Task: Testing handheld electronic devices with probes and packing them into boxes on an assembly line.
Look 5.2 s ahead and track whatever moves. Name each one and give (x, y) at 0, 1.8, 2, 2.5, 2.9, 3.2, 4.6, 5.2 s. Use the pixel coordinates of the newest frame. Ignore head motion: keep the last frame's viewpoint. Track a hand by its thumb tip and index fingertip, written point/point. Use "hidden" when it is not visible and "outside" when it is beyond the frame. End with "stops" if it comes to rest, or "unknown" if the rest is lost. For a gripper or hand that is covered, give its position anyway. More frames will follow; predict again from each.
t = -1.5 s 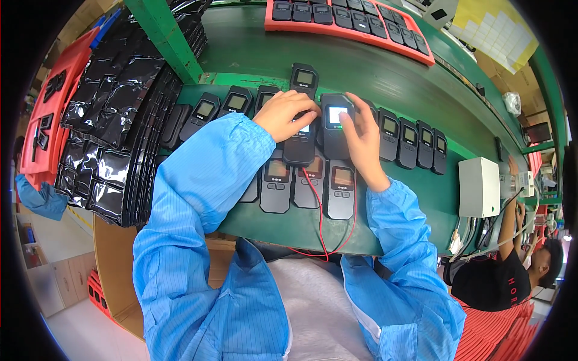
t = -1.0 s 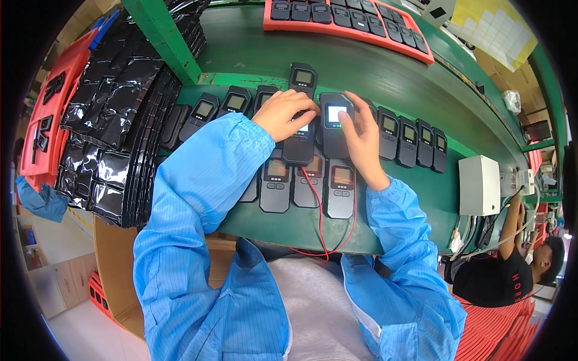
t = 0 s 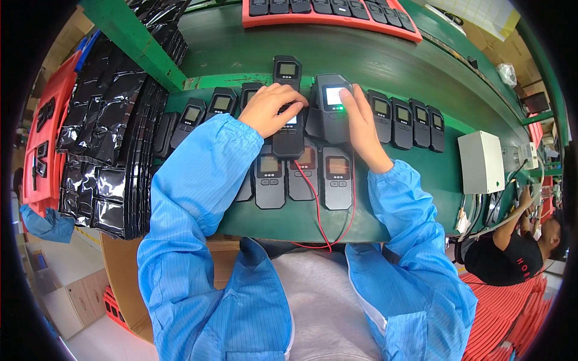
black handheld tester: (334, 108) (464, 98) stops
black handheld tester: (287, 75) (287, 76) (286, 64) (312, 78) (323, 82) (329, 90) (333, 93) (330, 98)
green dummy-battery probe with wires: hidden (314, 112) (332, 84) (322, 96) (329, 101) hidden hidden hidden
left hand: (298, 107)/(300, 104) (298, 81)/(288, 58) (281, 63)/(270, 41) (312, 88)/(301, 52) (320, 96)/(310, 54) (310, 84)/(313, 64) (304, 112)/(291, 109) (299, 100)/(286, 109)
right hand: (346, 92)/(339, 86) (321, 126)/(329, 111) (326, 96)/(330, 89) (325, 102)/(331, 96) (319, 111)/(331, 89) (321, 109)/(335, 80) (332, 97)/(337, 84) (332, 102)/(346, 74)

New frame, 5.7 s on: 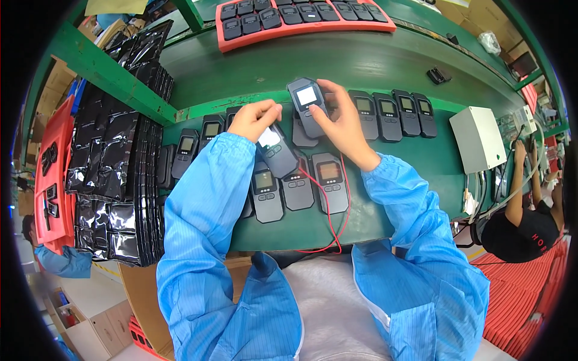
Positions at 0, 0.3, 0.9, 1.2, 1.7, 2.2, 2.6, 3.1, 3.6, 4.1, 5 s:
black handheld tester: (275, 149) (271, 136) (288, 136) (289, 138) (290, 140) (289, 121) (357, 66) stops
black handheld tester: (233, 119) (233, 119) (233, 119) (233, 119) (233, 119) (233, 119) (241, 119) (253, 119) (266, 118) (270, 129) (274, 131)
yellow and green dummy-battery probe with wires: hidden hidden hidden hidden hidden (288, 143) (288, 143) (287, 141) (302, 104) (283, 121) hidden
left hand: (279, 108)/(273, 121) (266, 92)/(266, 108) (275, 94)/(289, 100) (279, 97)/(293, 98) (281, 100)/(297, 100) (267, 93)/(282, 89) (271, 106)/(267, 91) (275, 124)/(266, 104) (265, 95)/(260, 81) (267, 108)/(254, 95) (270, 107)/(261, 103)
right hand: (316, 108)/(320, 83) (302, 132)/(299, 112) (295, 124)/(290, 113) (295, 124)/(290, 112) (298, 128)/(301, 105) (299, 133)/(300, 96) (331, 93)/(336, 75) (294, 147)/(290, 128) (304, 119)/(298, 97) (282, 153)/(284, 115) (286, 158)/(290, 127)

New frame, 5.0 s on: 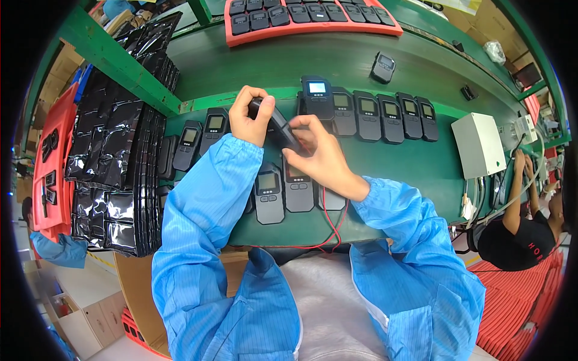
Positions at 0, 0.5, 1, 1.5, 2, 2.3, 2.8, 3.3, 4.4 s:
black handheld tester: (278, 126) (288, 140) (286, 137) stops
left hand: (276, 102)/(267, 98) (287, 117)/(280, 115) (270, 94)/(280, 103) (264, 89)/(278, 102) (268, 91)/(288, 104) (272, 93)/(289, 103) (273, 96)/(290, 106) stops

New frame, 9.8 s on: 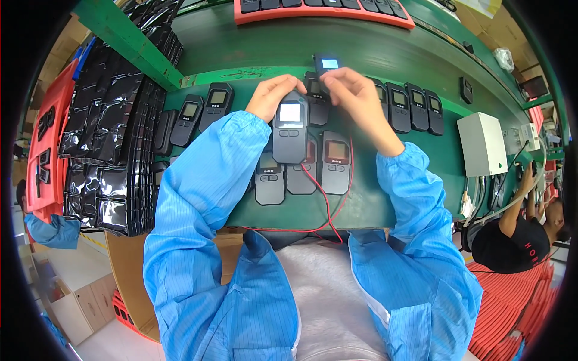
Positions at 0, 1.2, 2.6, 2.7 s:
black handheld tester: (330, 72) (338, 80) (368, 164) (368, 164)
black handheld tester: (290, 128) (301, 163) stops
black handheld tester: (434, 113) (434, 113) (401, 100) (397, 98)
black handheld tester: (417, 107) (417, 107) (379, 98) (373, 99)
black handheld tester: (398, 107) (398, 107) (355, 98) (349, 97)
black handheld tester: (379, 97) (379, 97) (327, 94) (321, 94)
left hand: (294, 79)/(301, 93) (312, 119)/(308, 122) (309, 100)/(304, 73) (307, 100)/(302, 72)
right hand: (327, 83)/(321, 82) (332, 87)/(353, 54) (389, 116)/(393, 98) (385, 117)/(387, 98)

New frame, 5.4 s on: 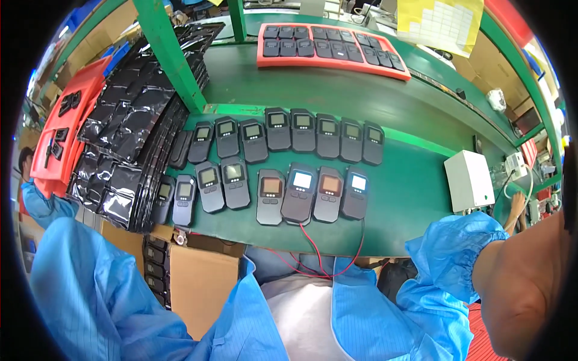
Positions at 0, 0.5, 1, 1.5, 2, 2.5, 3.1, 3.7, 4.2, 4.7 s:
black handheld tester: (356, 193) (356, 193) (356, 193) (356, 193) (356, 193) (356, 193) (356, 193) (356, 193) (363, 178) (394, 108)
yellow sheet of white labels: (438, 24) (438, 24) (438, 24) (438, 24) (441, 11) outside hidden hidden hidden hidden
left hand: (244, 328)/(276, 317) (278, 328)/(321, 304) (288, 321)/(325, 291) (199, 294)/(251, 164) outside outside (298, 148)/(297, 143) (317, 137)/(316, 134) stops

